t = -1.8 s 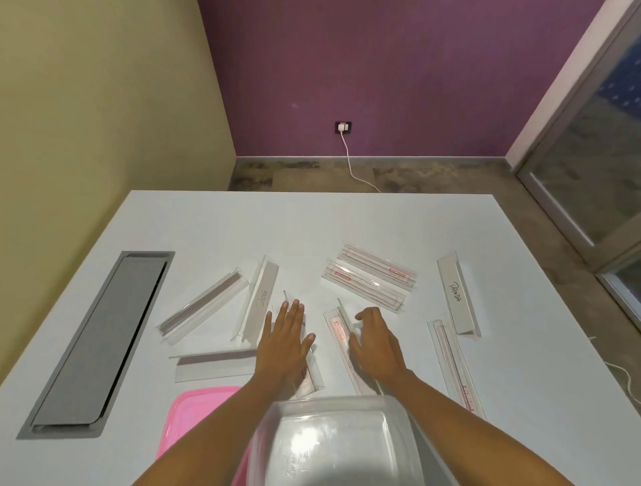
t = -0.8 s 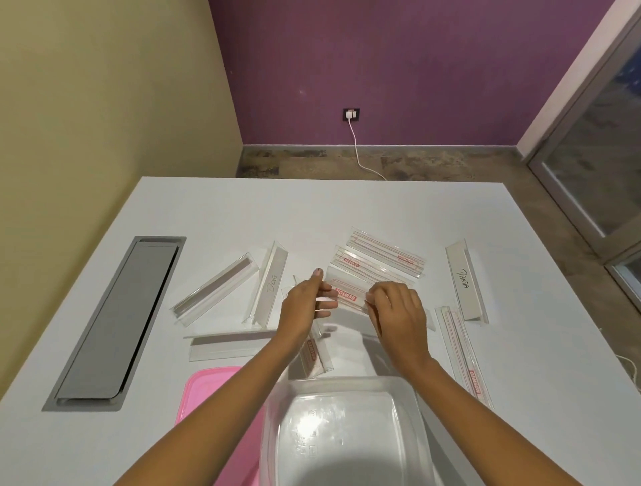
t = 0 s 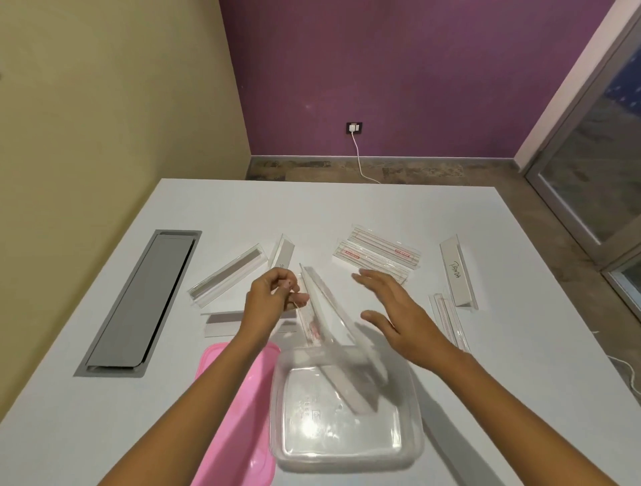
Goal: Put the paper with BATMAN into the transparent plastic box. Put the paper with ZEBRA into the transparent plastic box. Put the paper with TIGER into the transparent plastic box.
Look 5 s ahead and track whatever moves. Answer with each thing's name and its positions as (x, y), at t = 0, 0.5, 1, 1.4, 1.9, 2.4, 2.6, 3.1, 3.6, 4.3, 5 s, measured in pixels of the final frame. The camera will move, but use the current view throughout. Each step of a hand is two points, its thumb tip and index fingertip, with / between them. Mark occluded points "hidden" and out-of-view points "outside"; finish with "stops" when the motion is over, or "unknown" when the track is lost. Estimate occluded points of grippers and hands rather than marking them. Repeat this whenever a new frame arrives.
BATMAN paper in clear holder: (340, 339) (312, 399) (336, 384) (332, 393) (337, 391) (341, 390) (341, 390) (341, 390) hidden hidden hidden
ZEBRA paper in clear holder: (450, 325) (450, 325) (450, 325) (450, 325) (450, 325) (451, 334) (447, 334) (418, 320) (337, 395) stops
left hand: (287, 282)/(296, 284) (355, 306)/(360, 315) (288, 350)/(297, 343) (283, 362)/(289, 348) (283, 360)/(289, 346) (281, 360)/(287, 345) (282, 360)/(287, 346) stops
right hand: (357, 318)/(352, 279) (338, 352)/(311, 351) (347, 404)/(334, 366) (351, 397)/(340, 373) (349, 379)/(343, 363) (449, 357)/(464, 338) (458, 360)/(467, 334) (409, 335)/(422, 319) (355, 413)/(348, 367) (343, 388)/(333, 368) (325, 303)/(315, 304)

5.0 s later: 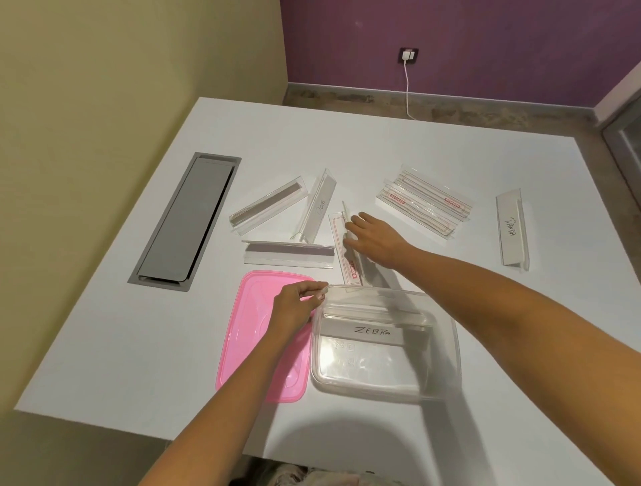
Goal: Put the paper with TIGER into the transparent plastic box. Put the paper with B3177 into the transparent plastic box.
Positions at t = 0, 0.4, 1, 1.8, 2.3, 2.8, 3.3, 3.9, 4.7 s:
TIGER paper in clear holder: (348, 248) (367, 249) (406, 264) (373, 325) stops
B3177 paper in clear holder: (288, 253) (288, 253) (288, 253) (288, 253) (288, 253) (288, 253) (289, 253) (316, 238) (381, 311)
left hand: (322, 294)/(325, 285) (321, 295)/(325, 284) (323, 295)/(325, 285) (323, 296)/(324, 284) (323, 296)/(324, 284) (310, 278)/(311, 273) (298, 238)/(303, 247) (322, 253)/(324, 258) (313, 284)/(314, 270)
right hand: (367, 244)/(356, 245) (384, 236)/(381, 242) (391, 286)/(391, 246) (382, 327)/(370, 299) (382, 323)/(372, 313) (427, 302)/(421, 273) (421, 304)/(411, 284) (411, 260)/(413, 241) (411, 331)/(399, 296)

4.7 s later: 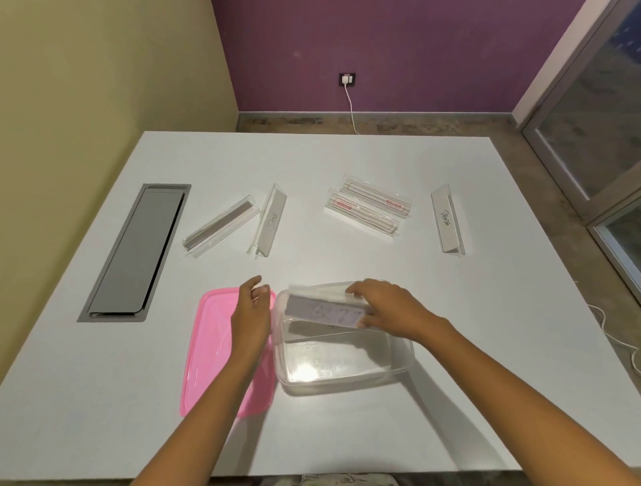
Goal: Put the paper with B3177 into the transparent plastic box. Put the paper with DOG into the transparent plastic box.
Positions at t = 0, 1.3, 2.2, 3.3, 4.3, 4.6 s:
B3177 paper in clear holder: (335, 309) (330, 322) (330, 322) hidden hidden hidden
DOG paper in clear holder: (269, 220) (269, 220) (273, 214) (323, 305) (325, 317) (329, 319)
left hand: (264, 290)/(265, 277) (260, 247)/(244, 239) (269, 247)/(252, 239) (290, 326)/(297, 290) (287, 298)/(291, 291) (231, 249)/(233, 239)
right hand: (362, 321)/(348, 291) (352, 282)/(346, 279) (351, 277)/(347, 280) (343, 314)/(337, 278) (350, 297)/(344, 279) (349, 285)/(342, 274)

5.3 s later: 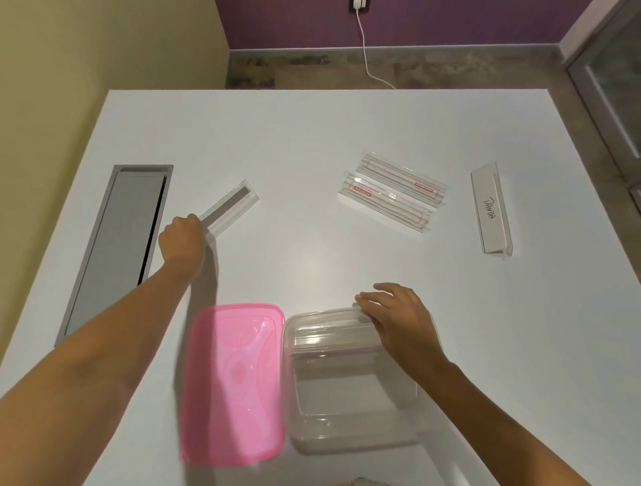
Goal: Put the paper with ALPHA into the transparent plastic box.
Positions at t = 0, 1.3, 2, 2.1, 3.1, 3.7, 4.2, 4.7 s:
ALPHA paper in clear holder: (218, 216) (218, 230) (316, 250) (333, 262) (350, 388) (357, 388) stops
left hand: (180, 243)/(189, 237) (226, 261)/(182, 246) (343, 304)/(309, 287) (365, 330)/(329, 306) (286, 366)/(282, 346) (287, 360)/(275, 331) (325, 315)/(332, 304) (324, 311)/(333, 307)
right hand: (374, 315)/(364, 305) (374, 314)/(358, 300) (330, 291)/(333, 271) (336, 299)/(345, 274) (370, 410)/(351, 375) (388, 358)/(370, 352) (427, 237)/(414, 220) (412, 213)/(406, 202)

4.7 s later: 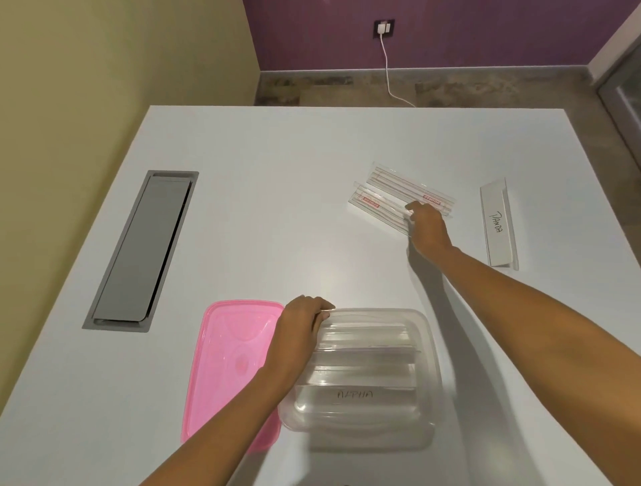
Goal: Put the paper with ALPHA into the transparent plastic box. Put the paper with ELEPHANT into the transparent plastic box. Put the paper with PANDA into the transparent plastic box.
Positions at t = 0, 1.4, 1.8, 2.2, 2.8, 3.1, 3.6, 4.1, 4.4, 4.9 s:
ELEPHANT paper in clear holder: (389, 211) (353, 396) stops
PANDA paper in clear holder: (498, 223) (498, 223) (498, 223) (498, 223) (500, 228) (496, 223) (493, 222) (504, 233) (498, 242) (392, 326)
left hand: (324, 309)/(333, 307) (285, 346)/(292, 342) (284, 347)/(290, 343) (284, 347)/(284, 334) (341, 320)/(346, 300) (328, 312)/(339, 300) (332, 315)/(342, 303) (332, 314)/(341, 303) (302, 317)/(309, 302) (283, 347)/(282, 324)
right hand: (417, 223)/(412, 212) (382, 413)/(373, 367) (376, 406)/(368, 367) (375, 384)/(371, 371) (499, 295)/(501, 282) (509, 263)/(534, 254) (483, 255)/(520, 248) (491, 265)/(520, 264) (497, 275)/(510, 269) (424, 382)/(423, 335)

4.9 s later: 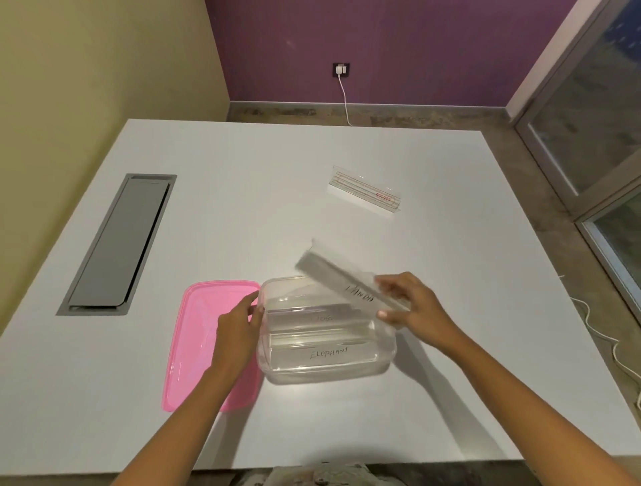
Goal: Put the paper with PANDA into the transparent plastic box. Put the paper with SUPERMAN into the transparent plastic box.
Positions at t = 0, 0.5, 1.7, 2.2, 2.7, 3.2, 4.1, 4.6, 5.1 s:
PANDA paper in clear holder: (353, 285) (319, 351) (325, 355) (325, 355) (325, 355) (325, 355) (325, 355) hidden hidden
SUPERMAN paper in clear holder: (365, 189) (365, 189) (365, 189) (362, 191) (359, 192) (382, 189) (375, 232) (320, 348) (320, 350)
left hand: (260, 304)/(259, 288) (258, 305)/(258, 290) (273, 298)/(274, 274) (311, 274)/(318, 266) (313, 275)/(320, 272) (310, 277)/(318, 269) (261, 307)/(253, 289) (256, 314)/(258, 301) (258, 314)/(259, 302)
right hand: (377, 317)/(375, 282) (350, 356)/(338, 323) (353, 291)/(344, 288) (393, 206)/(388, 191) (392, 195)/(387, 185) (382, 195)/(401, 188) (387, 262)/(389, 240) (350, 351)/(341, 317) (351, 359)/(337, 324)

